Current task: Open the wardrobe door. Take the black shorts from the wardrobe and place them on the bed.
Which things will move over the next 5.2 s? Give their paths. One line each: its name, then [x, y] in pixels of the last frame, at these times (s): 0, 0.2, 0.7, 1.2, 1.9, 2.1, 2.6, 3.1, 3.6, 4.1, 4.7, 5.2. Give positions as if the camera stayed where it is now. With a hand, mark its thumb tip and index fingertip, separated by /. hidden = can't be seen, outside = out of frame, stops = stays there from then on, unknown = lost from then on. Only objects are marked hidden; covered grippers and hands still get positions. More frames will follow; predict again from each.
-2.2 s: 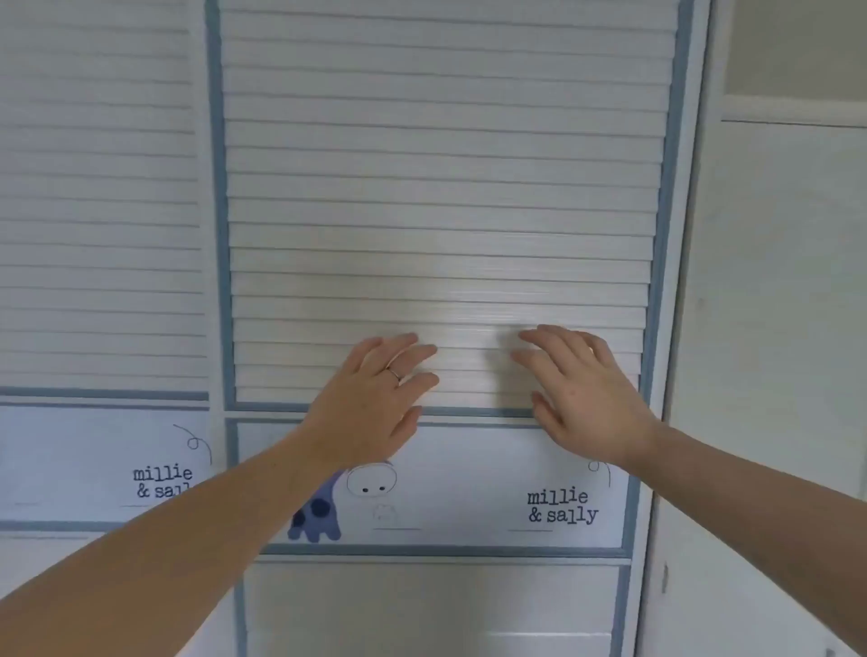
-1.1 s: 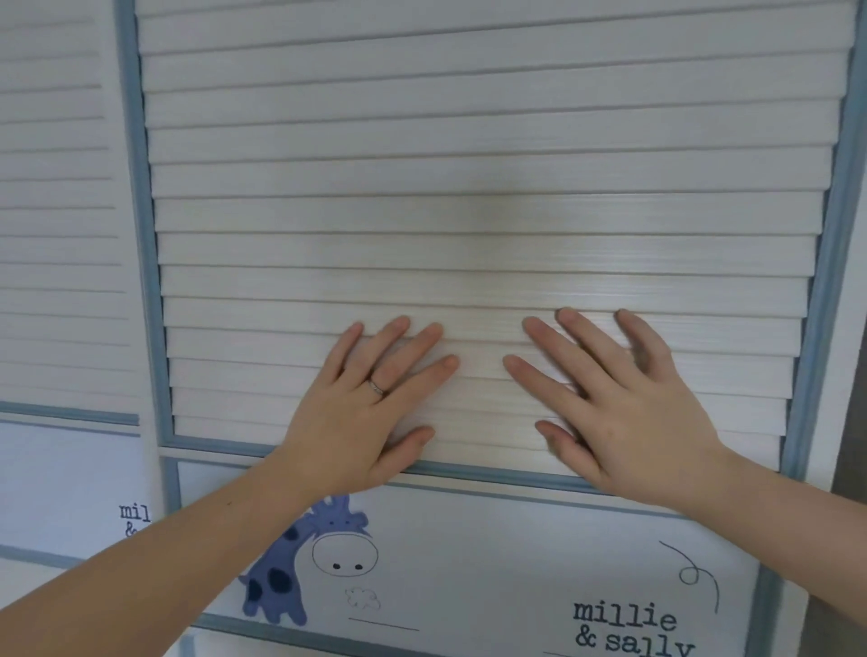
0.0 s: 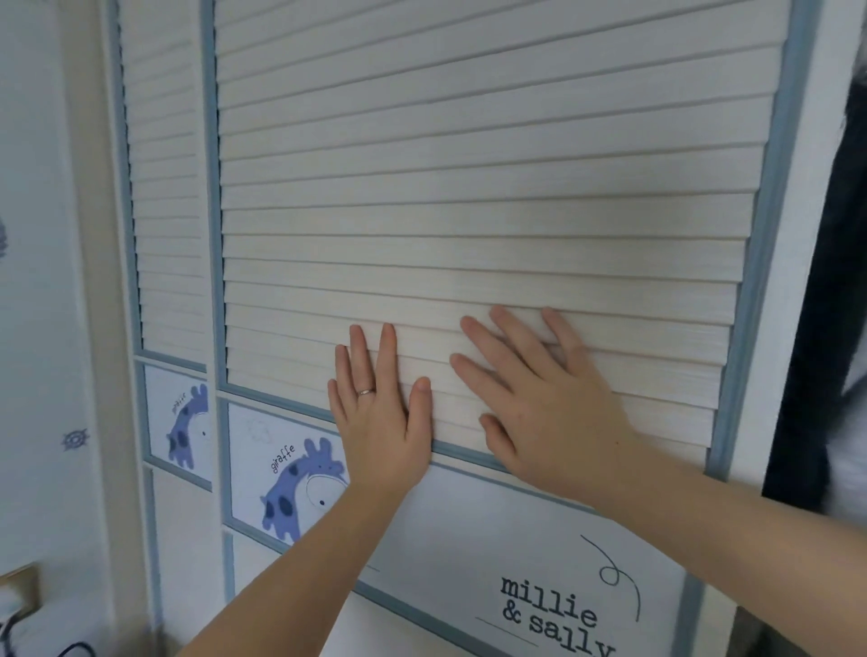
white louvered sliding wardrobe door: [444, 318] [409, 315] [343, 310] [278, 306] [249, 305] [242, 295] [270, 249] [270, 249] [270, 249] hidden hidden hidden
black shorts on a wire hanger: [820, 352] [820, 352] [820, 352] [820, 352] [820, 352] [820, 352] [820, 352] [820, 352] [820, 352] [683, 272] [647, 247] [821, 260]
left hand: [414, 377]/[385, 327] [380, 371]/[354, 323] [309, 357]/[288, 315] [248, 348]/[221, 319] [225, 341]/[201, 314] [228, 312]/[208, 294] [556, 231]/[554, 192] [749, 209]/[723, 185] [754, 188]/[726, 190] [739, 198]/[711, 190] [724, 155]/[695, 138] [866, 9]/outside
right hand: [493, 409]/[470, 351] [468, 412]/[444, 351] [427, 428]/[407, 370] [326, 399]/[308, 344] [291, 388]/[274, 339] [293, 371]/[270, 337] [619, 234]/[592, 201] outside [813, 112]/[829, 108] [813, 93]/[805, 96] [828, 23]/[842, 42] outside

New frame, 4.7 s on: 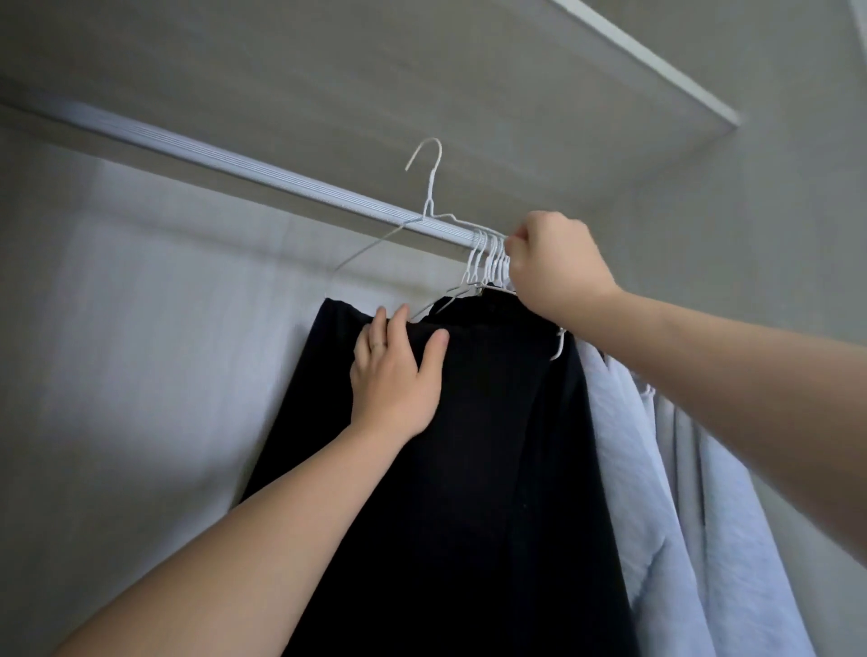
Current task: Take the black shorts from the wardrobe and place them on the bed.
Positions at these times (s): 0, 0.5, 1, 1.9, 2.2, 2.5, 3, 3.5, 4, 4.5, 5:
black shorts on a wire hanger: [413, 488] [778, 625] hidden hidden hidden hidden hidden hidden hidden hidden hidden
left hand: [435, 330]/[402, 302] [589, 231]/[567, 204] unknown
right hand: [518, 238]/[524, 258] outside unknown

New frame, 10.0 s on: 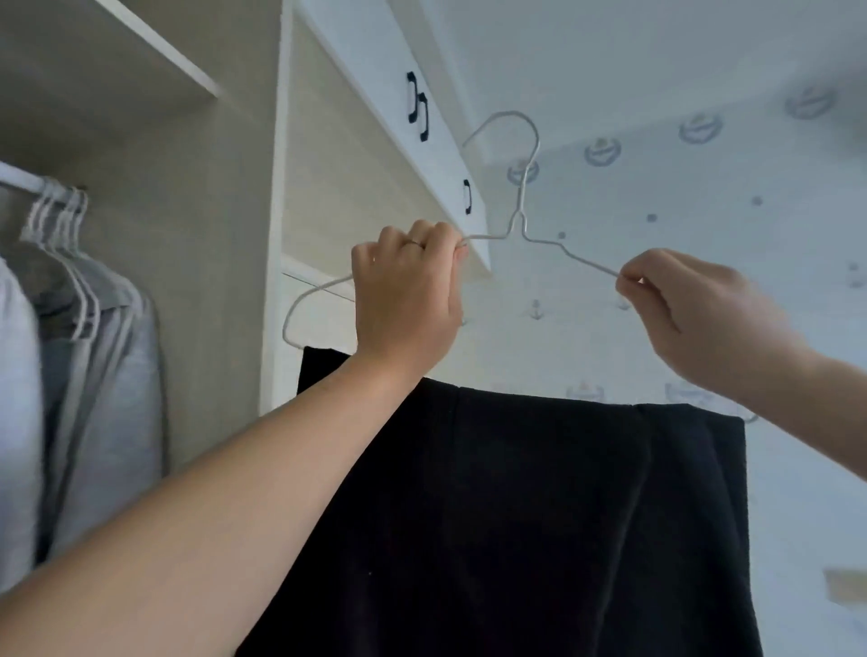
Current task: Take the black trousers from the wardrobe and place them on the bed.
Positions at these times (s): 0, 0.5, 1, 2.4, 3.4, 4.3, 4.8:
black trousers on a wire hanger: [515, 528] outside hidden hidden hidden hidden hidden
left hand: [446, 247]/[445, 258] outside unknown
right hand: [627, 278]/[629, 286] outside unknown

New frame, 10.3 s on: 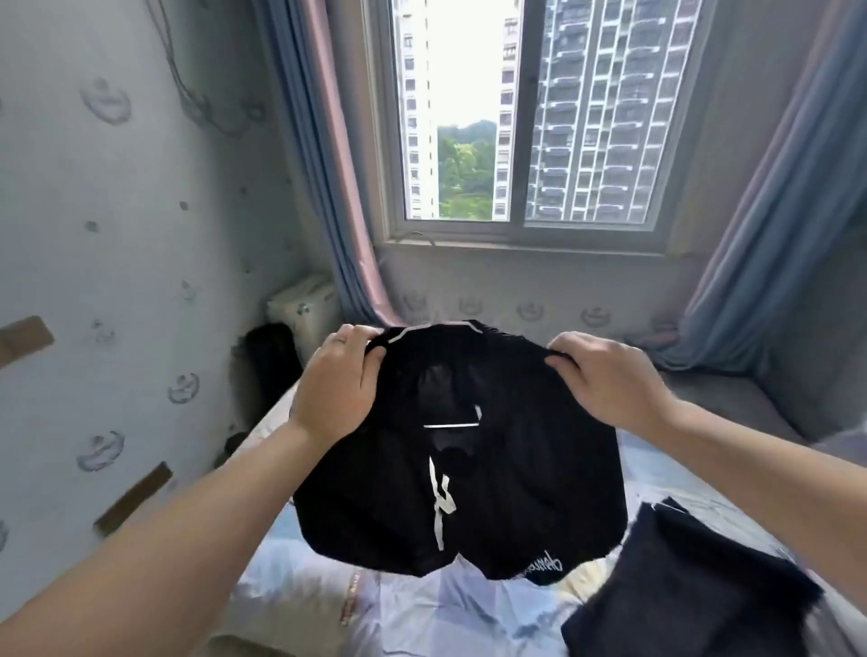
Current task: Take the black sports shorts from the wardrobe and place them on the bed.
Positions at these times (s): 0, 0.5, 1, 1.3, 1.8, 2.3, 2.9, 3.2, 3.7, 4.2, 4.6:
black sports shorts with white drawstring on a hanger: [461, 454] [477, 531] [474, 564] [478, 573] [476, 598] [479, 591] [479, 591] [479, 591] [479, 591] hidden hidden
left hand: [374, 351]/[371, 342] [424, 445]/[423, 441] [444, 479]/[439, 480] [454, 485]/[449, 485] [466, 494]/[462, 490] [464, 500]/[458, 482] [418, 454]/[407, 434] [394, 454]/[376, 430] [343, 544]/[294, 531] outside unknown
right hand: [550, 357]/[551, 357] [547, 477]/[550, 482] [533, 508]/[537, 520] [534, 505]/[536, 514] [525, 519]/[533, 512] [498, 511]/[508, 495] [456, 451]/[463, 425] [430, 443]/[428, 413] [378, 510]/[351, 475] outside unknown

